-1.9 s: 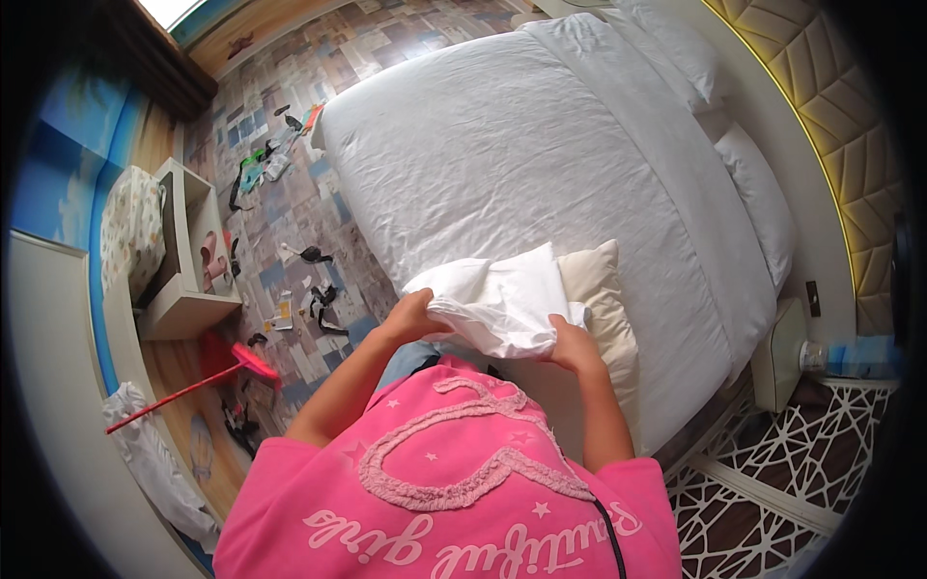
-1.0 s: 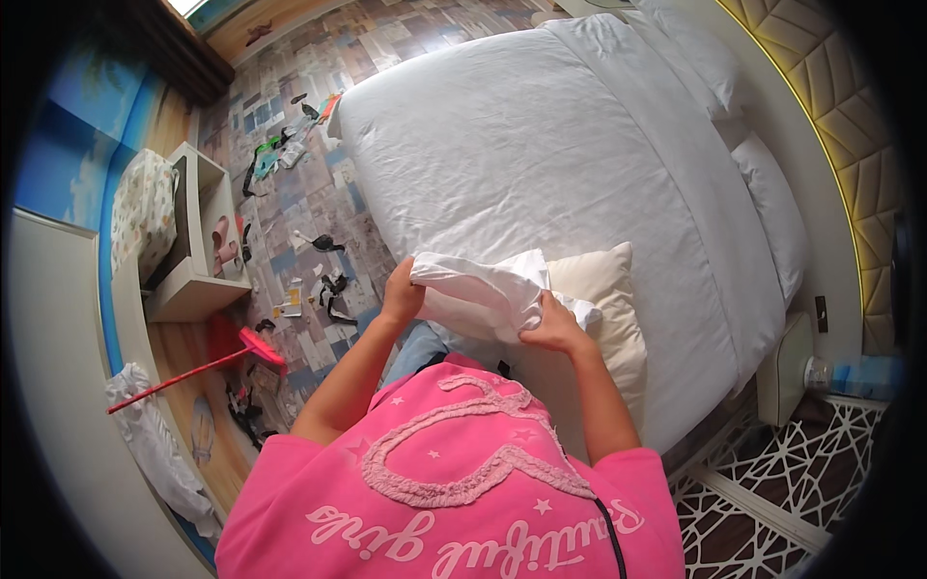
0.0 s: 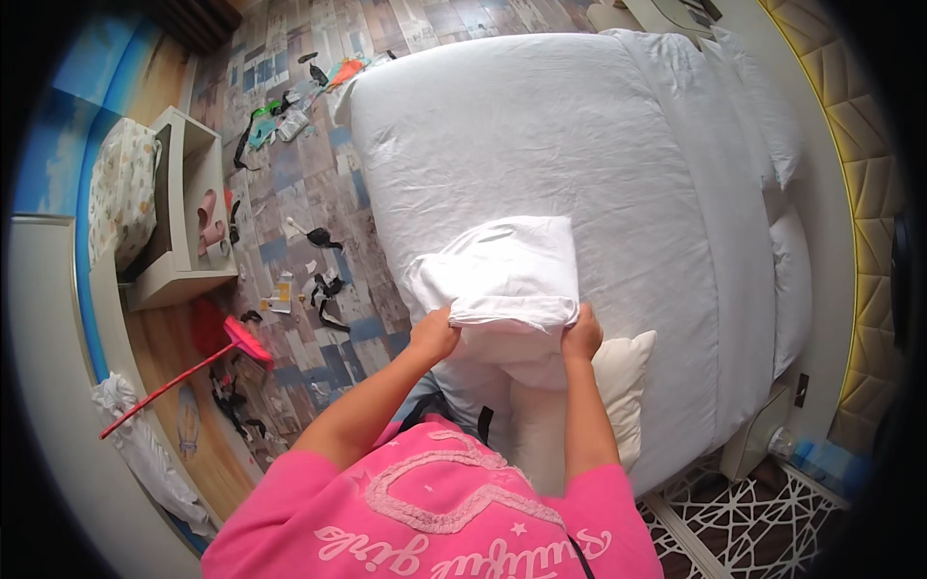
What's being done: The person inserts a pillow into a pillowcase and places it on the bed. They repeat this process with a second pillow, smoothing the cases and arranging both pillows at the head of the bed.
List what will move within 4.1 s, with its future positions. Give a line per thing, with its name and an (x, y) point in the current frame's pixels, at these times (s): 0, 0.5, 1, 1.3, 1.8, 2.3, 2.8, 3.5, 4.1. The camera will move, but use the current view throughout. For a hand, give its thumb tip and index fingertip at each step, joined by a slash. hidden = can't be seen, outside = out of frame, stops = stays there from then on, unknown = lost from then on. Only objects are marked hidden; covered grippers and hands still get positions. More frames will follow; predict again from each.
white pillowcase: (504, 287) (498, 289) (498, 294) (522, 298) (511, 300) stops
cream pillow: (605, 398) (605, 398) (605, 398) (605, 398) (587, 428) (576, 441) (562, 430) (546, 407) (566, 431)
left hand: (457, 318)/(450, 319) (455, 293)/(447, 302) (461, 300)/(441, 307) (451, 312)/(454, 279) (520, 363)/(499, 366) (520, 395)/(505, 393) (523, 399)/(505, 390) (530, 367)/(514, 370) (551, 394)/(536, 401)
right hand: (573, 313)/(580, 310) (556, 269)/(567, 256) (509, 345)/(517, 325) (536, 368)/(550, 355) (561, 440)/(577, 430) (583, 436)/(597, 421) (525, 396)/(522, 388) (567, 360)/(587, 342) (525, 412)/(547, 397)

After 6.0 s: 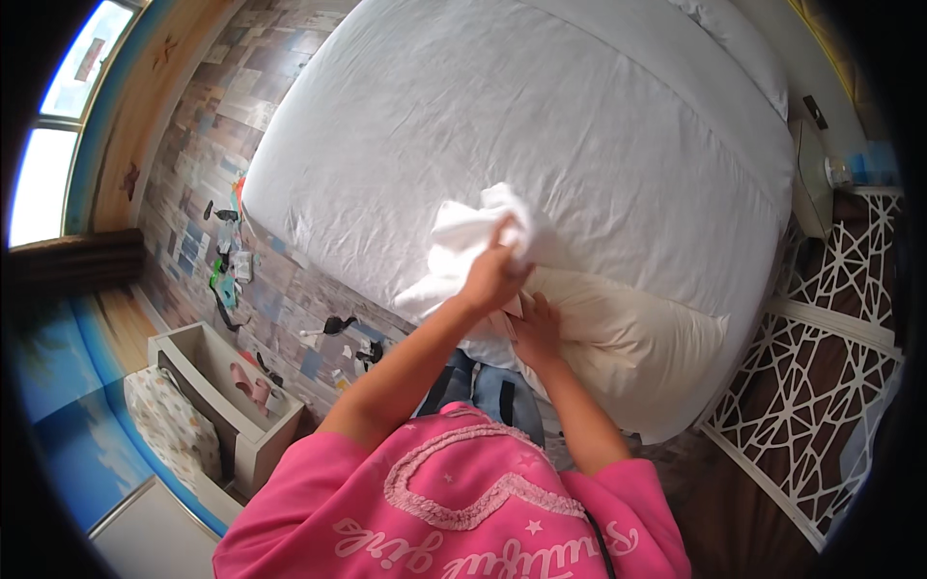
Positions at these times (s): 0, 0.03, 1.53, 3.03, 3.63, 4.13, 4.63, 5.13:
white pillowcase: (466, 246) (476, 246) (500, 267) (504, 271) (510, 268) (533, 265) (560, 259) (507, 291)
cream pillow: (608, 333) (608, 334) (603, 319) (612, 331) (617, 329) (619, 320) (647, 327) (614, 332)
left hand: (528, 271)/(527, 252) (538, 283)/(539, 268) (504, 346)/(496, 341) (438, 297)/(435, 301) (489, 309)/(457, 316) (514, 247)/(497, 264) (529, 198)/(516, 215) (462, 304)/(437, 316)
right hand: (515, 327)/(509, 306) (515, 325)/(511, 306) (490, 342)/(486, 326) (509, 344)/(510, 340) (514, 358)/(515, 357) (518, 359)/(521, 356) (603, 376)/(602, 382) (561, 319)/(587, 306)

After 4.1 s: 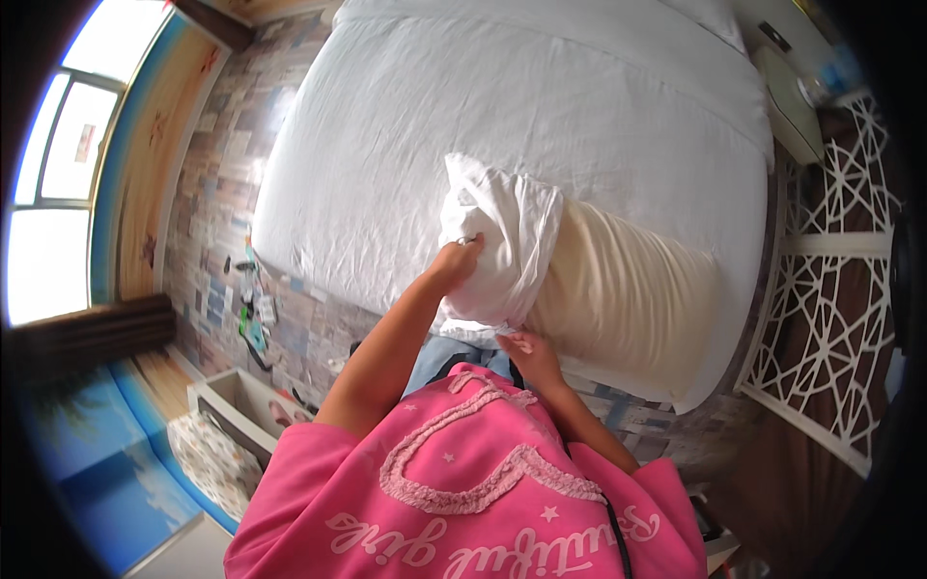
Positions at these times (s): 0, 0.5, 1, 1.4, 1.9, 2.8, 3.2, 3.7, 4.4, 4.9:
white pillowcase: (500, 246) (521, 234) (487, 276) (493, 282) (505, 287) (507, 286) (509, 284) (530, 284) (539, 261) (534, 266)
cream pillow: (601, 282) (628, 282) (605, 298) (611, 298) (614, 301) (611, 291) (617, 290) (626, 327) (661, 308) (658, 316)
left hand: (481, 235)/(475, 255) (478, 186)/(478, 206) (451, 298)/(435, 315) (447, 294)/(430, 268) (483, 222)/(446, 220) (490, 223)/(464, 210) (457, 203)/(462, 211) (428, 207)/(442, 205) (494, 287)/(497, 295) (457, 296)/(463, 322)
right hand: (503, 335)/(509, 334) (598, 341)/(600, 349) (544, 294)/(567, 276) (541, 244)/(552, 251) (568, 271)/(552, 271) (545, 274)/(552, 270) (558, 270)/(553, 273) (651, 237)/(650, 228) (627, 329)/(624, 332) (568, 356)/(576, 355)

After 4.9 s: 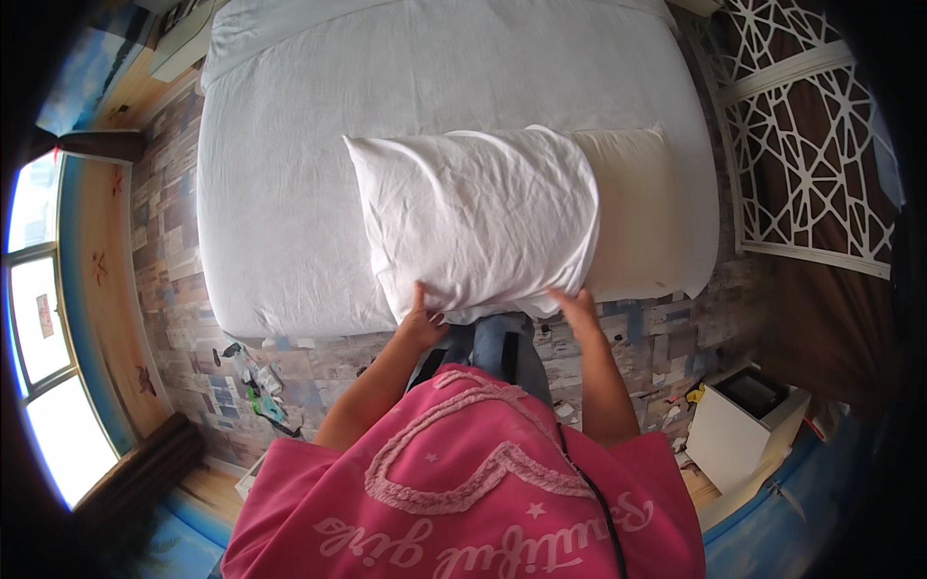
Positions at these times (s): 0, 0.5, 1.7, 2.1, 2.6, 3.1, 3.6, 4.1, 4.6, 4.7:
white pillowcase: (478, 220) (476, 207) (437, 203) (462, 188) (462, 179) (480, 184) (461, 185) (443, 188) (426, 221) (419, 221)
cream pillow: (623, 214) (624, 207) (574, 111) (580, 89) (582, 84) (576, 74) (568, 66) hidden hidden hidden
left hand: (417, 283)/(438, 305) (397, 246)/(417, 244) (455, 247)/(466, 247) (485, 244)/(492, 256) (513, 236)/(515, 253) (494, 239)/(494, 247) (426, 285)/(408, 302) (437, 287)/(423, 298) (423, 283)/(437, 293) (427, 284)/(438, 295)
right hand: (551, 292)/(559, 287) (568, 268)/(566, 267) (534, 146)/(547, 129) (569, 153)/(603, 138) (532, 227)/(531, 213) (613, 169)/(616, 167) (500, 201)/(485, 168) (388, 218)/(375, 191) (350, 181)/(354, 171) (335, 164)/(342, 158)

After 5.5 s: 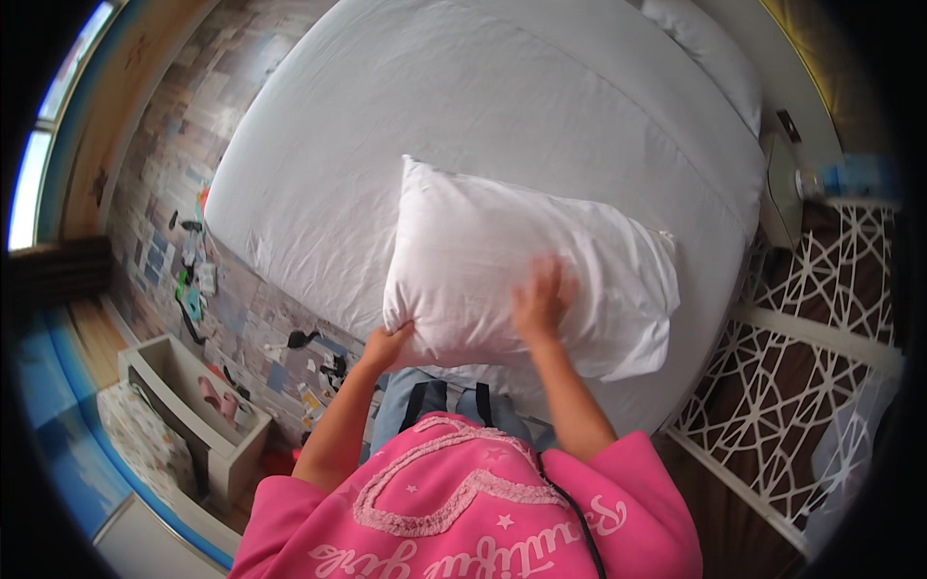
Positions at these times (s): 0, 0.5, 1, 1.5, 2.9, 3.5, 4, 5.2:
white pillowcase: (521, 275) (510, 288) (525, 283) (546, 285) (570, 296) (743, 399) (592, 374) (607, 429)
cream pillow: (665, 243) (661, 254) (656, 254) (676, 244) (682, 307) (841, 355) (720, 297) (746, 292)
left hand: (411, 325)/(406, 333) (354, 327)/(338, 323) (539, 317)/(535, 279) (545, 331)/(557, 299) (603, 367)/(620, 330) (742, 366)/(762, 360) (661, 314)/(666, 299) (551, 328)/(600, 241)
right hand: (510, 293)/(525, 262) (587, 317)/(613, 298) (605, 293)/(627, 278) (657, 252)/(661, 247) (654, 329)/(641, 322) (832, 360)/(803, 372) (587, 394)/(604, 366) (707, 350)/(710, 338)

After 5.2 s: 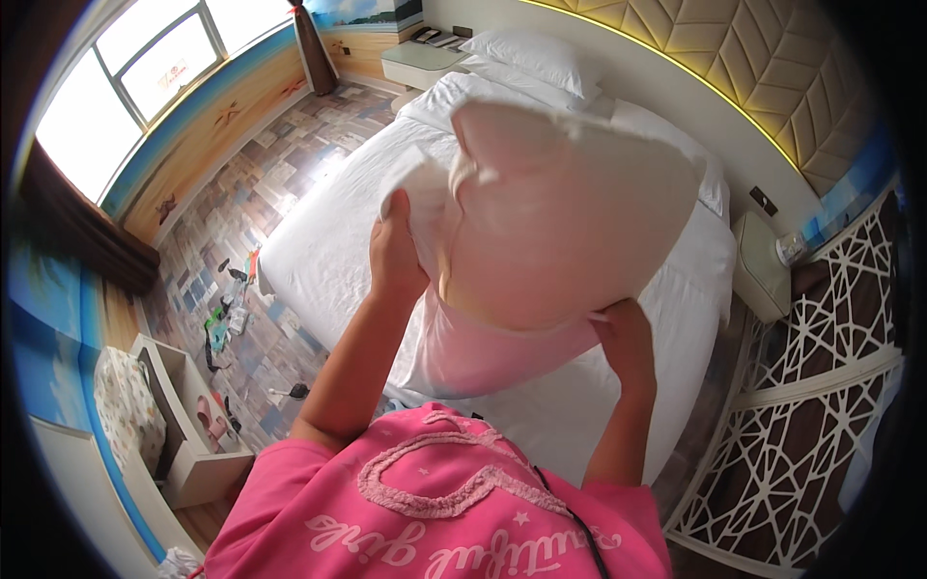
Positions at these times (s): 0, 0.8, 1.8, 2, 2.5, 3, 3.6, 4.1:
white pillowcase: (478, 345) (446, 328) (479, 374) (469, 366) (470, 368) (461, 357) stops
cream pillow: (558, 224) (548, 262) (539, 292) (538, 295) (540, 297) (550, 294) (551, 295) (546, 272)
left hand: (392, 193)/(420, 180) (398, 253)/(408, 246) (476, 315)/(473, 322) (467, 292)/(478, 298) (480, 304)/(483, 302) (485, 301)/(478, 304) (469, 288)/(479, 298) (467, 264)/(473, 280)
right hand: (591, 318)/(593, 309) (503, 312)/(539, 254) (496, 355)/(539, 289) (495, 354)/(539, 292) (492, 354)/(537, 292) (488, 361)/(533, 296) (488, 361)/(534, 311) (475, 343)/(496, 279)

